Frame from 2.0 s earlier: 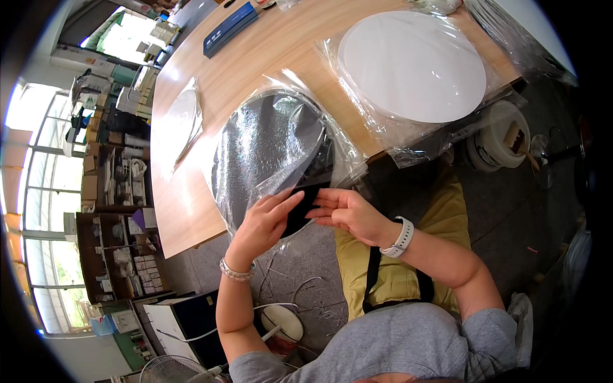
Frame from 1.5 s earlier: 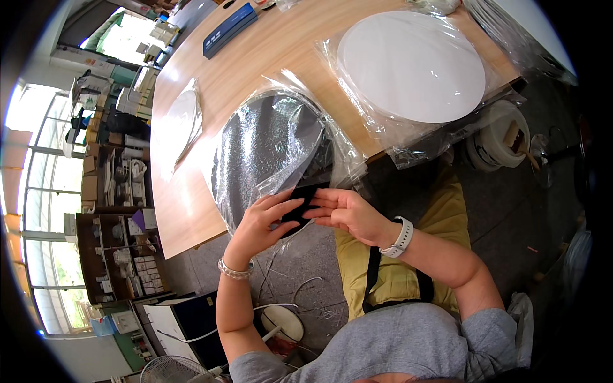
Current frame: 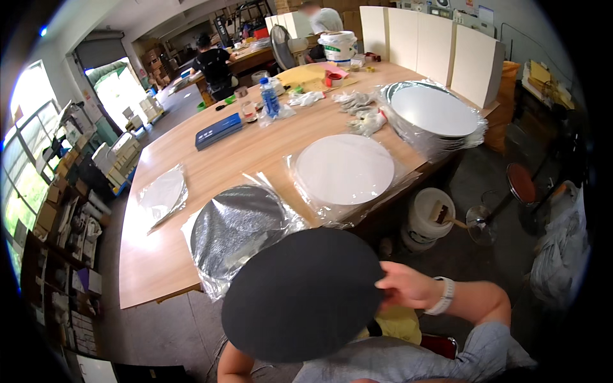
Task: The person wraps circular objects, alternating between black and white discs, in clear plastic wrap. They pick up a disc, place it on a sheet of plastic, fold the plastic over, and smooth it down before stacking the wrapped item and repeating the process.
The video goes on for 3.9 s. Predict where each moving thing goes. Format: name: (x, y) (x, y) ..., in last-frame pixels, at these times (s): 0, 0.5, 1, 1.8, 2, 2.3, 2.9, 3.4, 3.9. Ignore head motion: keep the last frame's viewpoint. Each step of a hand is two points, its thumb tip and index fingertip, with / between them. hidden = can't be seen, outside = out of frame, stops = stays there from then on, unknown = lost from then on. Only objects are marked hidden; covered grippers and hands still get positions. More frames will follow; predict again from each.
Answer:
matte black discs: (303, 294) (415, 230) (410, 241) (444, 239) (439, 237) (449, 240) (465, 232) (423, 241) (394, 230)
left hand: (277, 278)/(273, 266) (342, 210)/(340, 197) (344, 201)/(341, 197) (390, 212)/(390, 193) (397, 229)/(400, 209) (400, 197)/(390, 191) (395, 210)/(403, 193) (373, 254)/(376, 232) (379, 255)/(381, 237)
right hand: (378, 286)/(362, 273) (470, 243)/(462, 227) (466, 243)/(459, 233) (506, 246)/(498, 231) (499, 247)/(490, 232) (506, 250)/(498, 235) (511, 253)/(505, 237) (478, 248)/(469, 235) (443, 257)/(441, 244)

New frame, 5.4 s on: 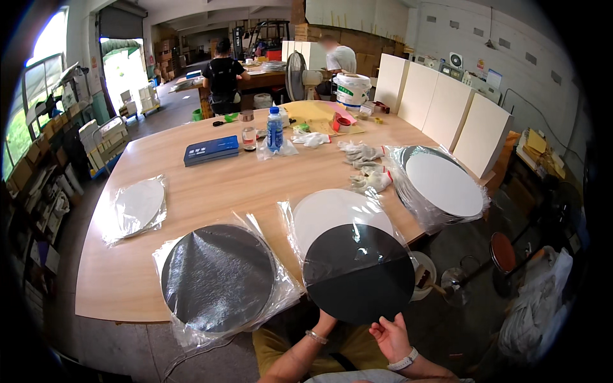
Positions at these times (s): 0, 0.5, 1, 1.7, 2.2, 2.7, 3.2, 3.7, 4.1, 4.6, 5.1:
matte black discs: (358, 274) (346, 240) (347, 239) (347, 240) (352, 237) (347, 238) stops
white discs with faint streaks: (443, 184) (443, 184) (443, 184) (443, 184) (443, 184) (447, 189) (382, 269) (328, 358) (315, 360) (315, 361) (302, 342)
left hand: (342, 295)/(343, 290) (345, 306)/(346, 302) (314, 317)/(318, 306) (307, 290)/(300, 295) (352, 292)/(348, 269) (233, 301)/(233, 292) (230, 331)/(221, 312) (223, 327)/(230, 311) (221, 324)/(225, 308) (217, 316)/(224, 301) (226, 320)/(229, 298)
right hand: (383, 318)/(391, 313) (361, 285)/(357, 282) (412, 275)/(412, 261) (398, 249)/(400, 252) (411, 243)/(410, 244) (473, 210)/(470, 211) (450, 282)/(444, 268) (394, 342)/(384, 340) (383, 348)/(373, 346) (383, 349)/(373, 346) (368, 342)/(362, 339)

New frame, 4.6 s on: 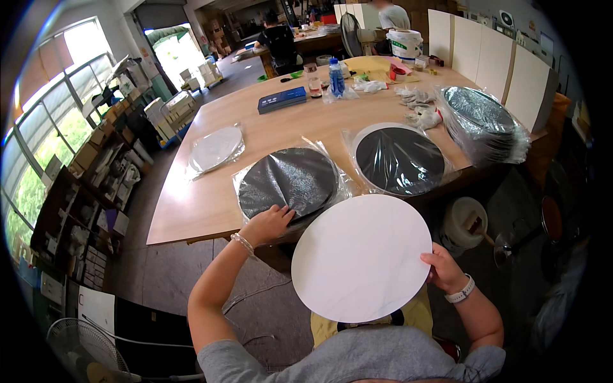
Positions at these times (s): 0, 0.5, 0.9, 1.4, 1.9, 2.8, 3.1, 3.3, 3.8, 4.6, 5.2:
clear bag of shiny dark discs: (286, 186) (290, 185) (287, 187) (289, 187) (293, 192) (289, 188) (292, 194) (293, 195) (294, 203) (340, 185) (396, 163)
white discs with faint streaks: (362, 259) (353, 237) (345, 248) (337, 247) (307, 219) hidden hidden hidden hidden hidden hidden
left hand: (282, 225)/(291, 210) (290, 224)/(295, 202) (275, 251)/(266, 250) (325, 241)/(324, 235) (326, 248)/(325, 244) (278, 263)/(265, 249) (272, 271)/(269, 268) (270, 269)/(266, 269) (269, 259)/(260, 260) (305, 243)/(305, 247) (371, 197)/(367, 201)
right hand: (423, 254)/(415, 251) (410, 243)/(405, 241) (399, 267)/(396, 264) (390, 271)/(388, 268) (336, 239)/(331, 236) (369, 197)/(356, 172) (364, 198)/(363, 195) (365, 194)/(366, 193) (358, 194)/(362, 194) (380, 205)/(377, 207) (430, 186)/(421, 199)

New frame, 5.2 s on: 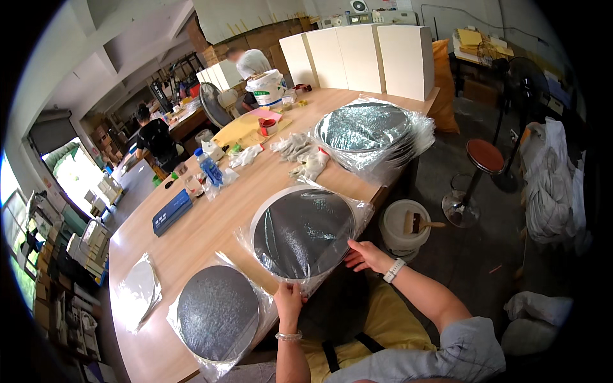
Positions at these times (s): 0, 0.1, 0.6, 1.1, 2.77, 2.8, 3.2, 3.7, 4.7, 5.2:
clear bag of shiny dark discs: (304, 234) (304, 235) (306, 212) (338, 61) (369, 127) stops
clear plastic bag: hidden hidden hidden (297, 231) (302, 225) (303, 225) (302, 229) (300, 229) (325, 218) (322, 220)
left hand: (297, 283)/(296, 288) (298, 282)/(297, 288) (310, 311)/(302, 303) (329, 286)/(324, 279) (308, 254)/(303, 252) (308, 253)/(303, 250) (310, 256)/(311, 242) (314, 276)/(307, 247) (322, 262)/(330, 254) (319, 256)/(320, 248)
right hand: (349, 240)/(347, 254) (344, 239)/(341, 249) (347, 190)/(345, 196) (401, 61)/(399, 66) (322, 245)/(320, 243) (321, 244)/(320, 242) (353, 258)/(345, 249) (327, 264)/(317, 247) (343, 240)/(338, 235) (340, 240)/(336, 236)

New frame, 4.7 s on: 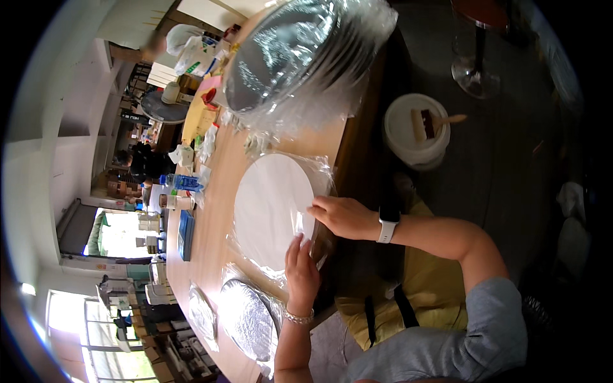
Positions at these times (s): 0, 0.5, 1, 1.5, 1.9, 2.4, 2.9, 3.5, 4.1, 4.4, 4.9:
bunch of plain white discs: (275, 212) (274, 211) (275, 212) (275, 211) (275, 212) (270, 210) (272, 212) (319, 236) (315, 236) stops
clear plastic bag: (279, 214) (281, 211) (282, 212) (282, 211) (282, 212) (277, 213) (270, 219) (269, 233) (272, 229) stops
left hand: (307, 254)/(311, 242) (303, 245)/(301, 236) (303, 247)/(301, 240) (305, 246)/(301, 239) (304, 246)/(301, 238) (300, 247)/(297, 238) (309, 266)/(306, 254) (335, 253)/(327, 244) (349, 282)/(340, 268) (335, 281)/(330, 262) (344, 283)/(334, 265)
right hand: (322, 218)/(315, 212) (319, 218)/(313, 214) (319, 220)/(322, 219) (320, 220)/(315, 218) (318, 219)/(322, 219) (315, 227)/(307, 226) (300, 217)/(304, 215) (375, 239)/(370, 225) (350, 238)/(347, 247) (351, 238)/(345, 251) (346, 241)/(341, 254)

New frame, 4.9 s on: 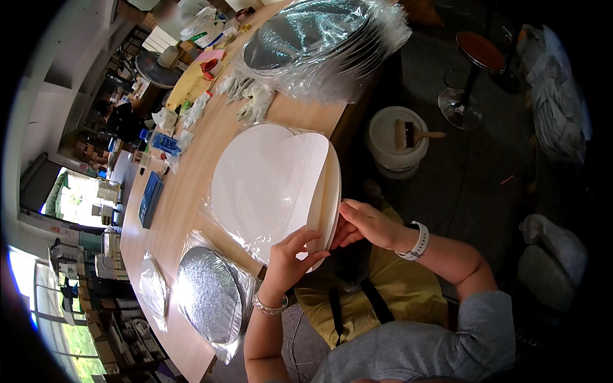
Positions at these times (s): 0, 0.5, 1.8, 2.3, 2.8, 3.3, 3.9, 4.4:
left hand: (326, 254)/(319, 232) (323, 250)/(318, 230) (306, 244)/(315, 226) (321, 251)/(315, 231) (321, 250)/(316, 232) (306, 243)/(314, 228) (318, 251)/(317, 232) (322, 252)/(316, 234)
right hand: (342, 200)/(329, 220) (340, 201)/(327, 221) (339, 202)/(325, 219) (339, 202)/(321, 216) stops

